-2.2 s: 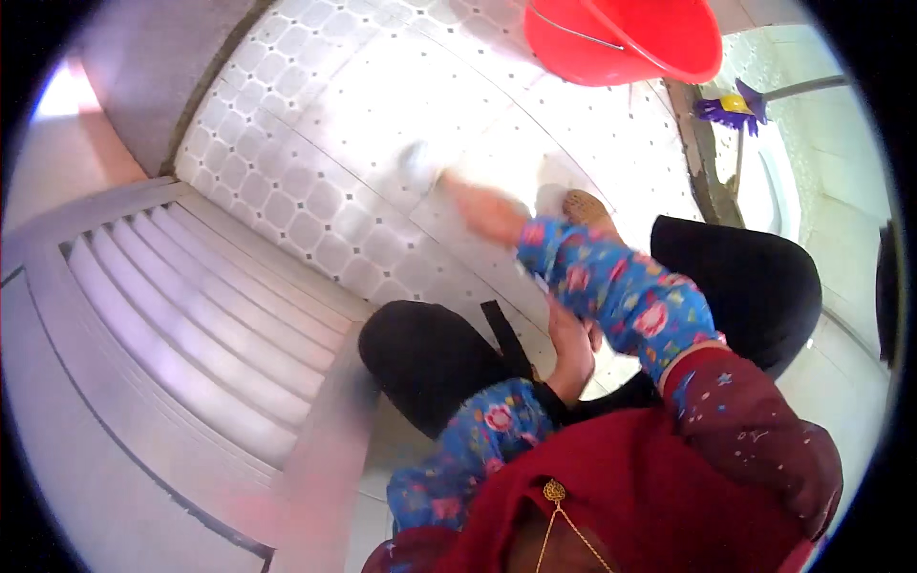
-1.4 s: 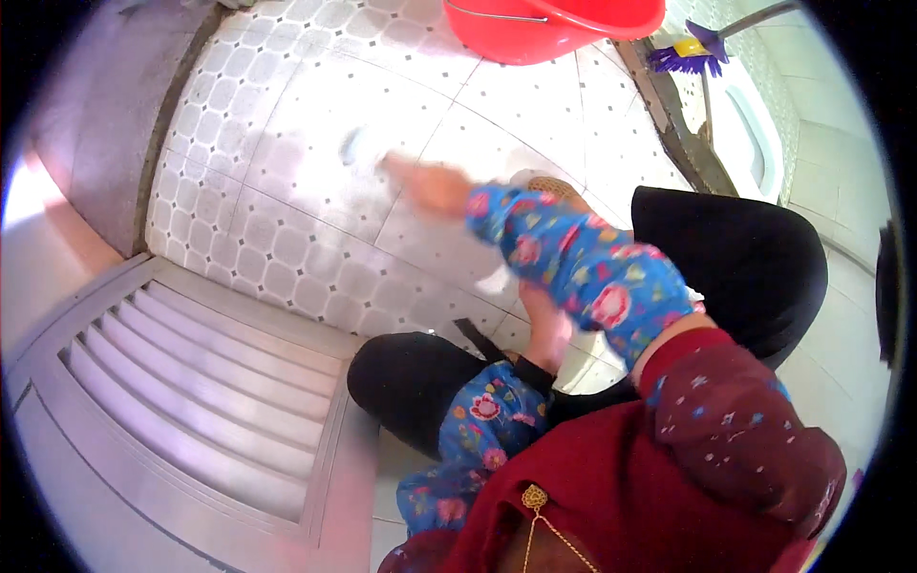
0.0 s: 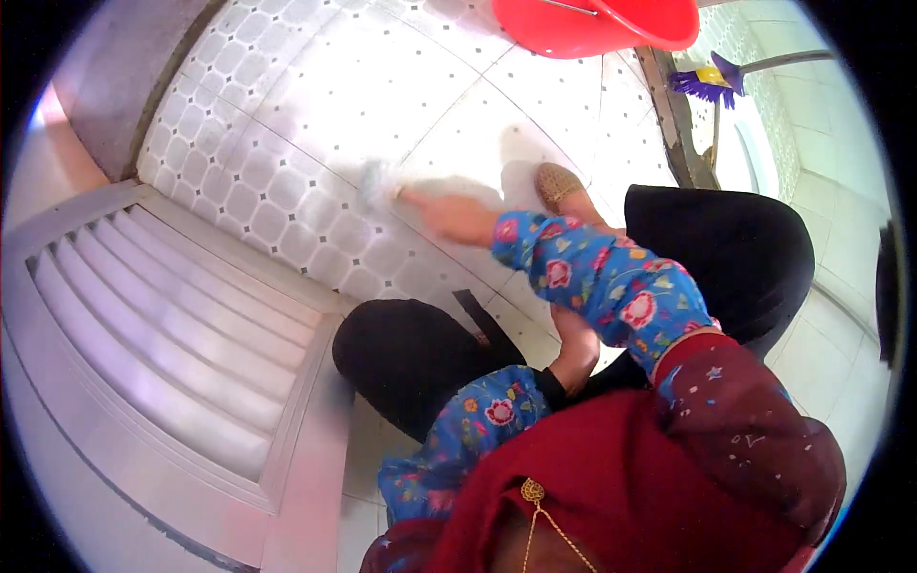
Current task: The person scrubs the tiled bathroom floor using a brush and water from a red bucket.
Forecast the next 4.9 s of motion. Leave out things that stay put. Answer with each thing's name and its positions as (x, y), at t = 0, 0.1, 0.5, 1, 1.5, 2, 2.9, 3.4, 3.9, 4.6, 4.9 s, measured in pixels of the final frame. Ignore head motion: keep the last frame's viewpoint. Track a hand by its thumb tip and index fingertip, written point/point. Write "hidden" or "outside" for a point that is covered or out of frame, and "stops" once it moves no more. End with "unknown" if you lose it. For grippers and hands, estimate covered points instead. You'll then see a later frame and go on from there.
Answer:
white scrub brush with metal handle: (421, 203) (483, 152) (409, 216) (420, 75) (366, 66) (340, 71) (356, 56) (321, 65) (328, 73) (242, 35) (339, 97)
left hand: (559, 281)/(571, 267) (579, 259)/(596, 266) (551, 284)/(571, 266) (491, 165)/(523, 173) (441, 111)/(469, 110) (410, 67)/(431, 80) (346, 47)/(338, 44) (338, 52)/(329, 60) (342, 55)/(337, 63) (269, 27)/(264, 35) (349, 83)/(345, 91)
right hand: (435, 211)/(413, 180) (486, 160)/(471, 129) (418, 226)/(397, 209) (410, 73)/(397, 51) (351, 64)/(334, 52) (310, 72)/(301, 61) (357, 38)/(356, 38) (342, 63)/(348, 64) (366, 76)/(369, 66) (271, 34)/(278, 31) (385, 91)/(381, 86)

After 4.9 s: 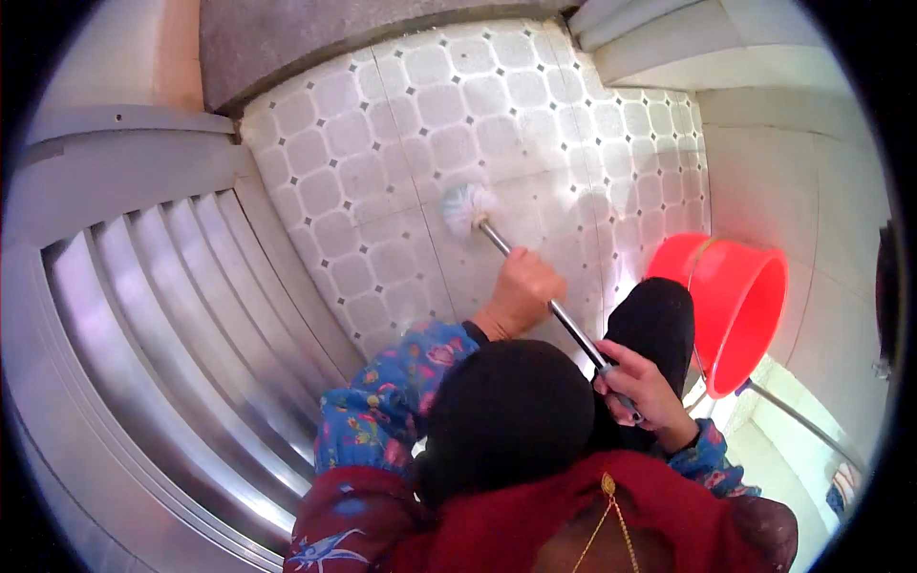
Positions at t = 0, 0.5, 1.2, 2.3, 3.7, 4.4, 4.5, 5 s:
white scrub brush with metal handle: (543, 295) (529, 290) (465, 173) (428, 154) (446, 255) (392, 164) (396, 197) (349, 161)
left hand: (548, 272)/(542, 279) (535, 274)/(528, 282) (474, 155)/(467, 162) (439, 150)/(431, 161) (448, 228)/(441, 242) (409, 156)/(402, 168) (412, 186)/(407, 196) (360, 154)/(357, 163)
right hand: (604, 367)/(590, 333) (590, 365)/(576, 331) (519, 249)/(508, 217) (495, 248)/(479, 213) (524, 304)/(501, 273) (468, 233)/(449, 205) (480, 250)/(458, 224) (419, 218)/(398, 193)

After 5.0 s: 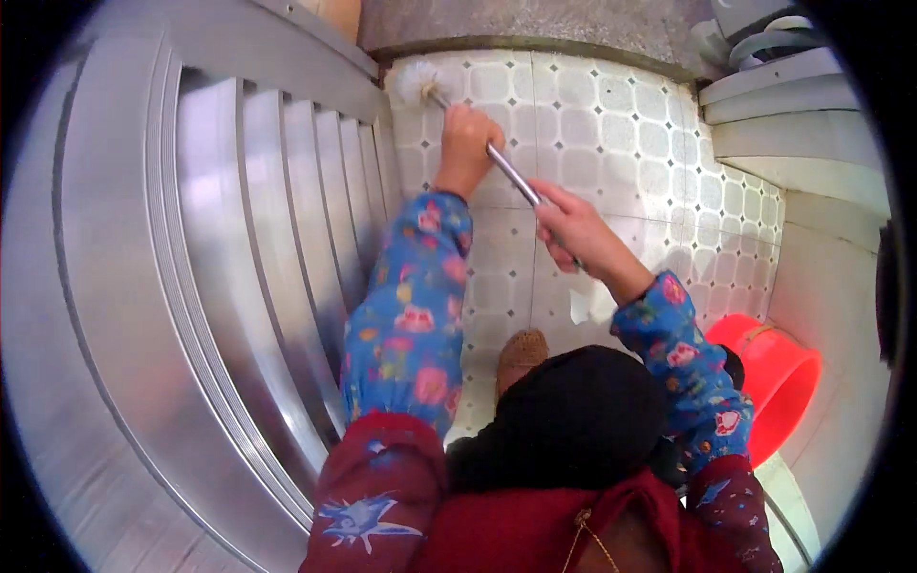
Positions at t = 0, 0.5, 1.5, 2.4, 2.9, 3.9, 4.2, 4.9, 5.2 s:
white scrub brush with metal handle: (489, 149) (474, 116) (591, 126) (693, 150) (568, 119) (729, 175) (662, 150) (707, 205) (711, 173)
left hand: (496, 147)/(490, 154) (476, 115)/(471, 119) (584, 125)/(582, 126) (681, 152)/(685, 156) (555, 114)/(561, 116) (708, 173)/(711, 174) (645, 147)/(646, 151) (701, 213)/(701, 215) (705, 185)/(704, 187)
right hand: (542, 222)/(526, 194) (537, 177)/(527, 152) (659, 194)/(650, 169) (741, 231)/(737, 214) (640, 179)/(631, 154) (758, 254)/(756, 232) (714, 227)/(709, 204) (731, 300)/(736, 276) (727, 271)/(733, 242)

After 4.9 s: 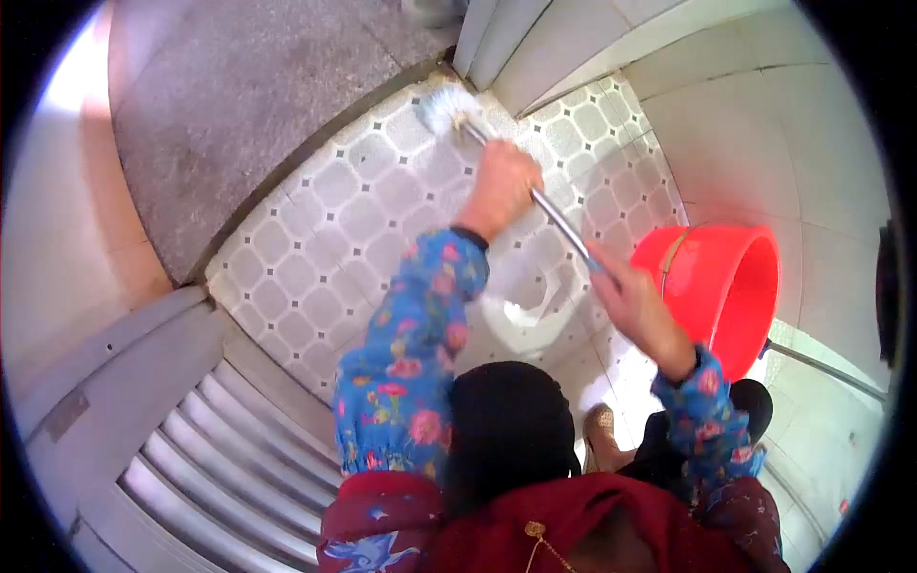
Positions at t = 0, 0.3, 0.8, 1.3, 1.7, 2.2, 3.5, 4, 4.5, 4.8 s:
white scrub brush with metal handle: (527, 186) (510, 148) (520, 165) (564, 245) (555, 223) (460, 216) (364, 268) (474, 221) (477, 240) (463, 207)
left hand: (535, 186)/(534, 191) (519, 155)/(517, 162) (534, 171)/(530, 177) (568, 234)/(563, 240) (554, 220)/(548, 226) (477, 208)/(472, 212) (375, 258)/(372, 260) (476, 215)/(471, 218) (483, 239)/(481, 246) (478, 203)/(472, 209)
right hand: (605, 282)/(599, 248) (584, 251)/(576, 212) (590, 265)/(585, 226) (606, 340)/(606, 303) (590, 316)/(590, 278) (540, 295)/(528, 258) (451, 335)/(430, 301) (525, 303)/(521, 265) (549, 337)/(535, 313) (540, 309)/(526, 276)

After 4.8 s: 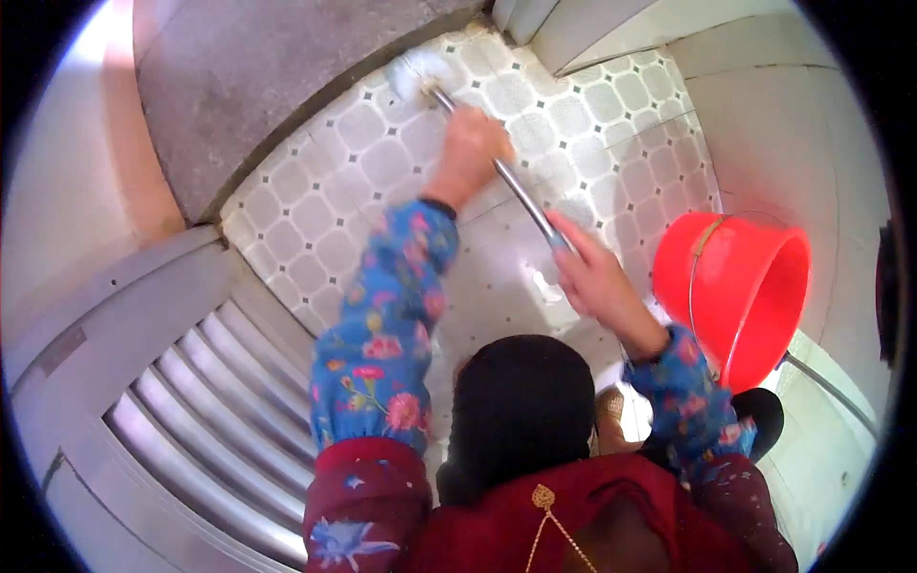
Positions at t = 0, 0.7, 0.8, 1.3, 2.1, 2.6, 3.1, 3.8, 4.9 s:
white scrub brush with metal handle: (493, 159) (576, 205) (601, 238) (608, 204) (572, 168) (590, 223) (617, 159) (626, 166) (527, 184)
left hand: (508, 159)/(502, 163) (597, 209)/(592, 212) (610, 234)/(605, 238) (616, 202)/(609, 207) (578, 170)/(575, 174) (599, 230)/(592, 229) (623, 158)/(623, 156) (622, 167)/(623, 163) (539, 159)/(533, 173)
right hand: (563, 271)/(551, 236) (641, 314)/(635, 279) (649, 339)/(645, 306) (646, 308)/(646, 272) (618, 263)/(620, 227) (635, 338)/(633, 303) (818, 225)/(796, 169) (814, 235)/(791, 189) (694, 289)/(681, 255)

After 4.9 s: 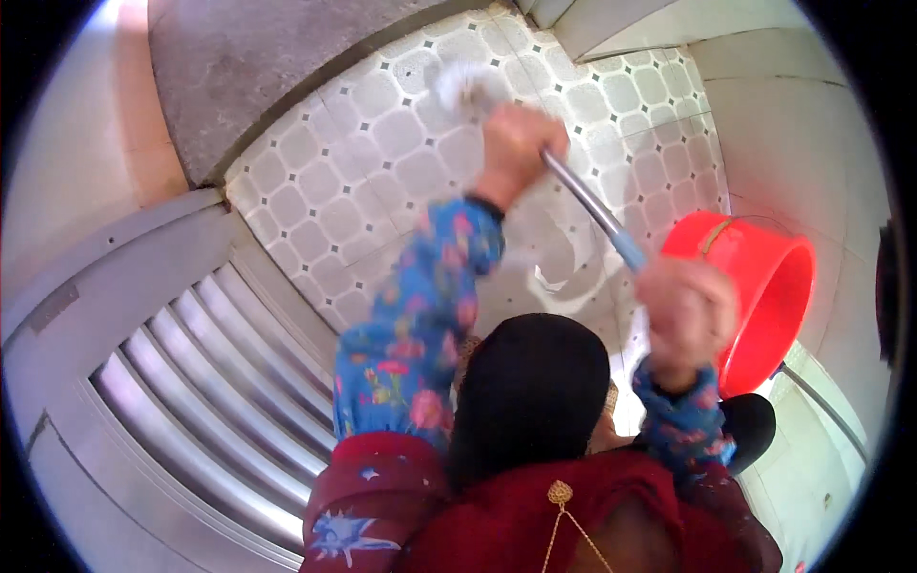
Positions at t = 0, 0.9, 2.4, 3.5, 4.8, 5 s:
white scrub brush with metal handle: (550, 159) (575, 181) (556, 266) (605, 195) (646, 217) (641, 168)
left hand: (561, 139)/(554, 152) (583, 171)/(578, 181) (550, 235)/(548, 248) (602, 183)/(598, 190) (649, 203)/(642, 210) (640, 173)/(636, 179)
right hand: (710, 277)/(701, 241) (718, 290)/(715, 266) (688, 347)/(679, 330) (698, 319)/(695, 300) (727, 336)/(724, 324) (726, 292)/(724, 279)

